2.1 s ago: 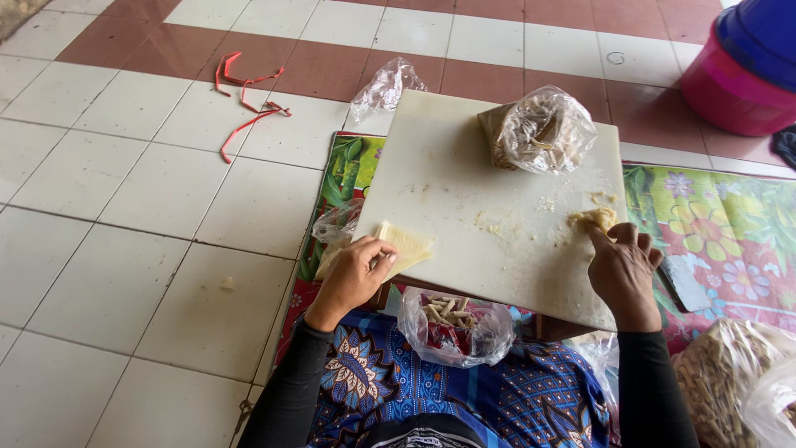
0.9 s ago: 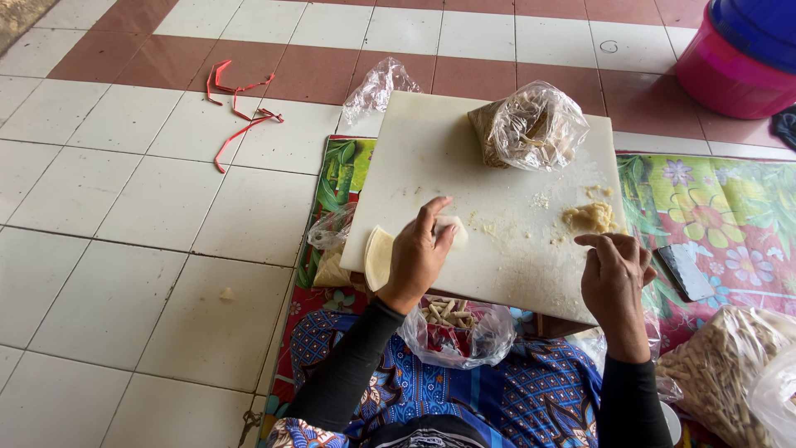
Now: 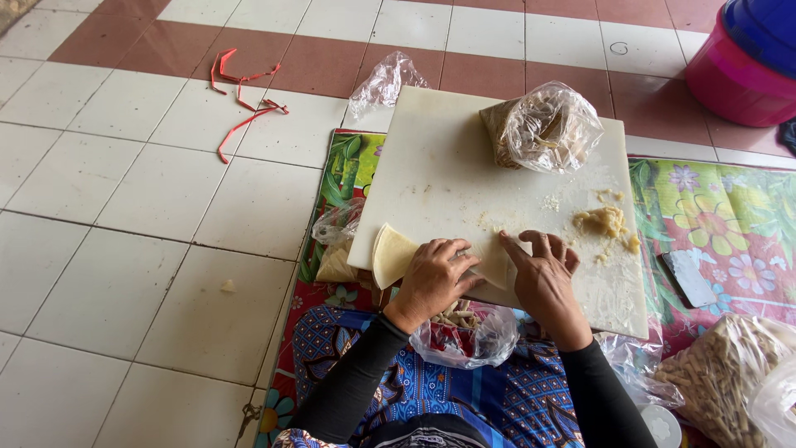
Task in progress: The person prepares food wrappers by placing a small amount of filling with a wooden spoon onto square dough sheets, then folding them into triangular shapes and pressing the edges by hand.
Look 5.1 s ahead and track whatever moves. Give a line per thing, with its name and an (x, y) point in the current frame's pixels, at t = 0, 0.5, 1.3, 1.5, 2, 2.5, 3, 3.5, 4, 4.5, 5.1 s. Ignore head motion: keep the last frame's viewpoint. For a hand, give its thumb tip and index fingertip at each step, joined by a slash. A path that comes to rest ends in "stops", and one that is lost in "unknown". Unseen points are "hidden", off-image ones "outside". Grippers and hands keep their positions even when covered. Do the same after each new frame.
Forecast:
small wooden spoon: hidden hidden hidden (554, 145) (574, 141) (552, 239) (517, 273) (528, 264) (560, 136) hidden hidden
left hand: (481, 281)/(475, 260) (472, 271)/(475, 263) (480, 285)/(469, 256) (476, 279)/(469, 257) (471, 273)/(471, 265) (468, 275)/(471, 266) (468, 281)/(472, 273) (464, 275)/(471, 262) (466, 268)/(464, 258) (467, 270)/(464, 265) (478, 277)/(479, 269)
right hand: (529, 267)/(502, 236) (546, 269)/(510, 242) (548, 146)/(547, 139) (566, 141)/(557, 142) (605, 145)/(596, 144) (593, 250)/(582, 241) (551, 283)/(545, 277) (561, 277)/(558, 277) (569, 134)/(573, 136) (573, 267)/(575, 260) (509, 295)/(506, 281)

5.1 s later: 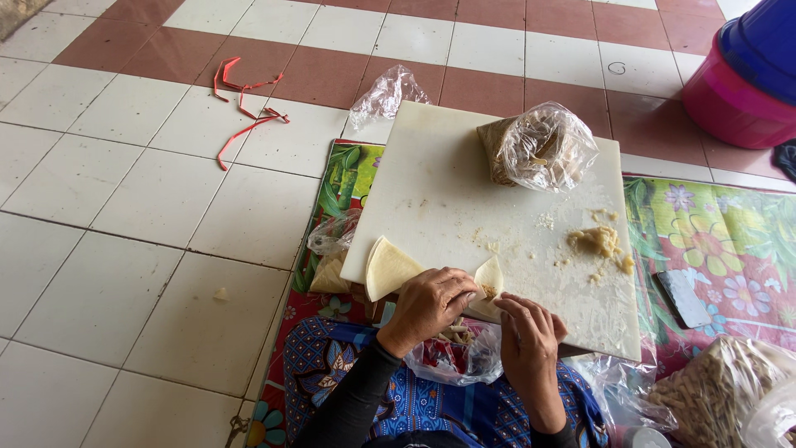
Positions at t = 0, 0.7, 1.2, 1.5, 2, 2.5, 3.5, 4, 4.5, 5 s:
thin triangular dough wrapper: (489, 283) (487, 276) (487, 274) (487, 275) (486, 275) (488, 273) (489, 268) stops
left hand: (473, 295)/(474, 287) (472, 298)/(478, 286) (480, 306)/(477, 287) (482, 307)/(474, 288) (479, 301)/(477, 285) (476, 282)/(476, 275) (473, 278)/(479, 273) (476, 277)/(481, 269) stops
right hand: (504, 314)/(501, 300) (489, 306)/(488, 293) (489, 318)/(485, 294) (490, 308)/(488, 290) (491, 296)/(491, 284) (491, 288)/(495, 275) (495, 289)/(493, 279) (491, 286)/(491, 280) (490, 283)/(489, 277) (491, 282)/(488, 272)

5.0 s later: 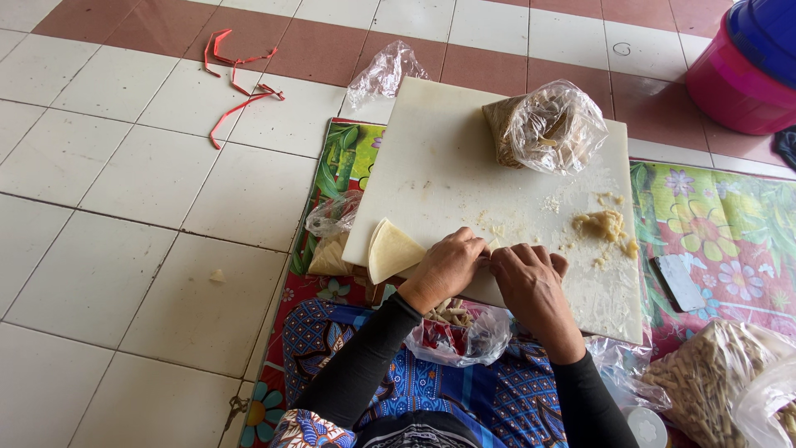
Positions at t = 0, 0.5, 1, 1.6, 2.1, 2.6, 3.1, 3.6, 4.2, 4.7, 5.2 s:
thin triangular dough wrapper: (491, 250) (489, 252) (489, 231) (495, 231) (465, 310) (452, 326) (461, 349) (467, 351) stops
left hand: (478, 258)/(481, 252) (481, 254)/(484, 246) (461, 241)/(469, 225) (365, 276)/(366, 265) (465, 316)/(466, 296) (447, 319)/(443, 292) (371, 275)/(378, 263) (388, 218)/(387, 210) (390, 277)/(388, 264) (394, 250)/(388, 226) (395, 241)/(390, 222)
right hand: (495, 268)/(492, 259) (506, 268)/(497, 247) (524, 250)/(507, 215) (497, 237)/(501, 227) (471, 327)/(477, 303) (465, 336)/(468, 319) (466, 337)/(466, 318) (478, 363)/(480, 348) (474, 370)/(475, 354) stops

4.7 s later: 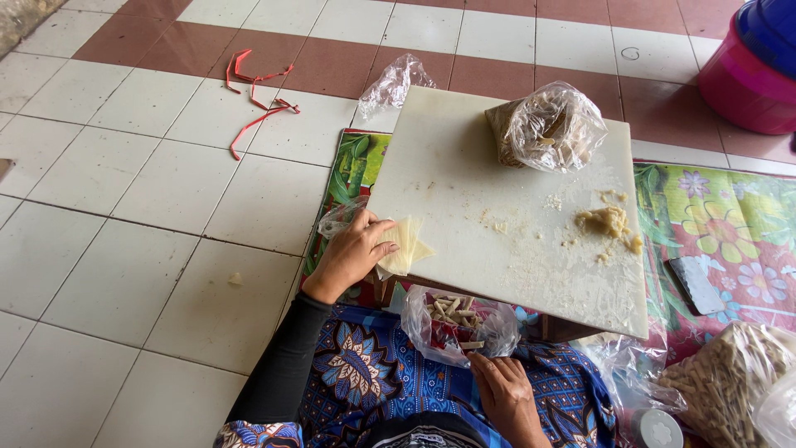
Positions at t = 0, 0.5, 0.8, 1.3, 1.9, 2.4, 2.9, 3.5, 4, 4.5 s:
thin triangular dough wrapper: (396, 244) (393, 244) (392, 245) (394, 246) (485, 254) (502, 248) (501, 245) (495, 236) (506, 247) (502, 246)
left hand: (395, 249)/(389, 226) (395, 240)/(391, 222) (389, 234)/(380, 225) (387, 236)/(380, 229) (480, 240)/(476, 223) (489, 253)/(485, 229) (486, 249)/(481, 237) (486, 251)/(480, 239) (492, 263)/(484, 240) (480, 259)/(479, 250)
right hand: (474, 369)/(473, 353) (476, 368)/(476, 355) (486, 364)/(486, 351) (488, 365)/(488, 351) (615, 249)/(600, 223) (592, 252)/(576, 244) (526, 243)/(498, 220) (526, 246)/(489, 219) (542, 265)/(556, 236) (577, 241)/(584, 220)

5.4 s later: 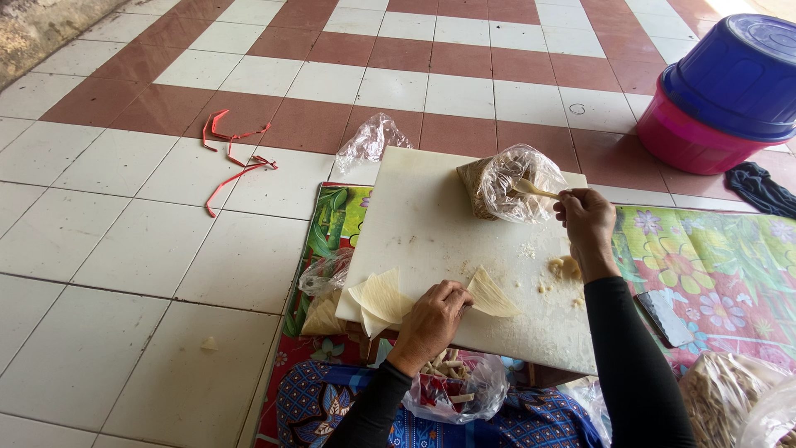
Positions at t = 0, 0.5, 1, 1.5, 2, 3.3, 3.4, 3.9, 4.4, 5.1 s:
small wooden spoon: (541, 192) (528, 187) (542, 194) (525, 276) (505, 304) hidden hidden hidden hidden hidden
left hand: (465, 307)/(466, 300) (464, 309)/(467, 302) (466, 308)/(466, 301) (463, 308)/(463, 299) (460, 307)/(461, 299) (463, 303)/(456, 292) (464, 304)/(456, 297) (474, 309)/(475, 297) (477, 309)/(477, 298) (479, 315)/(477, 297)
right hand: (564, 194)/(560, 194) (526, 189)/(527, 190) (569, 197)/(563, 196) (562, 284)/(556, 280) (537, 351)/(527, 315) (533, 317)/(539, 311) (524, 322)/(528, 314) (509, 311)/(502, 303) (494, 312)/(493, 303) (496, 315)/(486, 301)

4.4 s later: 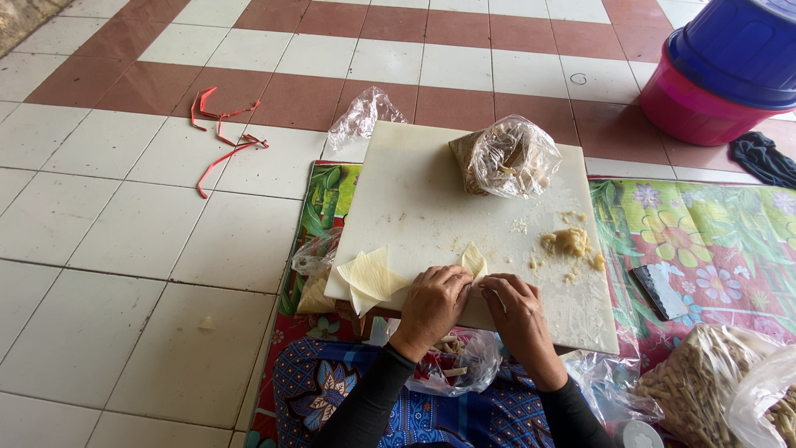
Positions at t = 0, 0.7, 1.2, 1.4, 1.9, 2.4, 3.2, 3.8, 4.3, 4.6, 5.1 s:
thin triangular dough wrapper: (474, 268) (473, 265) (473, 265) (471, 263) (474, 260) (471, 259) (469, 258) (470, 257) (470, 252) (463, 248) (468, 243)
left hand: (468, 288)/(468, 278) (470, 294)/(468, 277) (468, 293)/(467, 277) (465, 279)/(466, 272) (467, 274)/(467, 265) (460, 272)/(462, 266) (455, 271)/(462, 262) (466, 264)/(458, 257) (467, 260)/(461, 254) (453, 246)/(452, 242) (450, 251)/(452, 241)
right hand: (485, 292)/(483, 282) (487, 294)/(477, 281) (484, 292)/(477, 277) (483, 279)/(476, 273) (482, 282)/(481, 275) (477, 272)/(479, 269) (478, 276)/(477, 268) (477, 270)/(476, 261) (488, 269)/(473, 256) (489, 267)/(475, 242) (507, 245)/(477, 218)

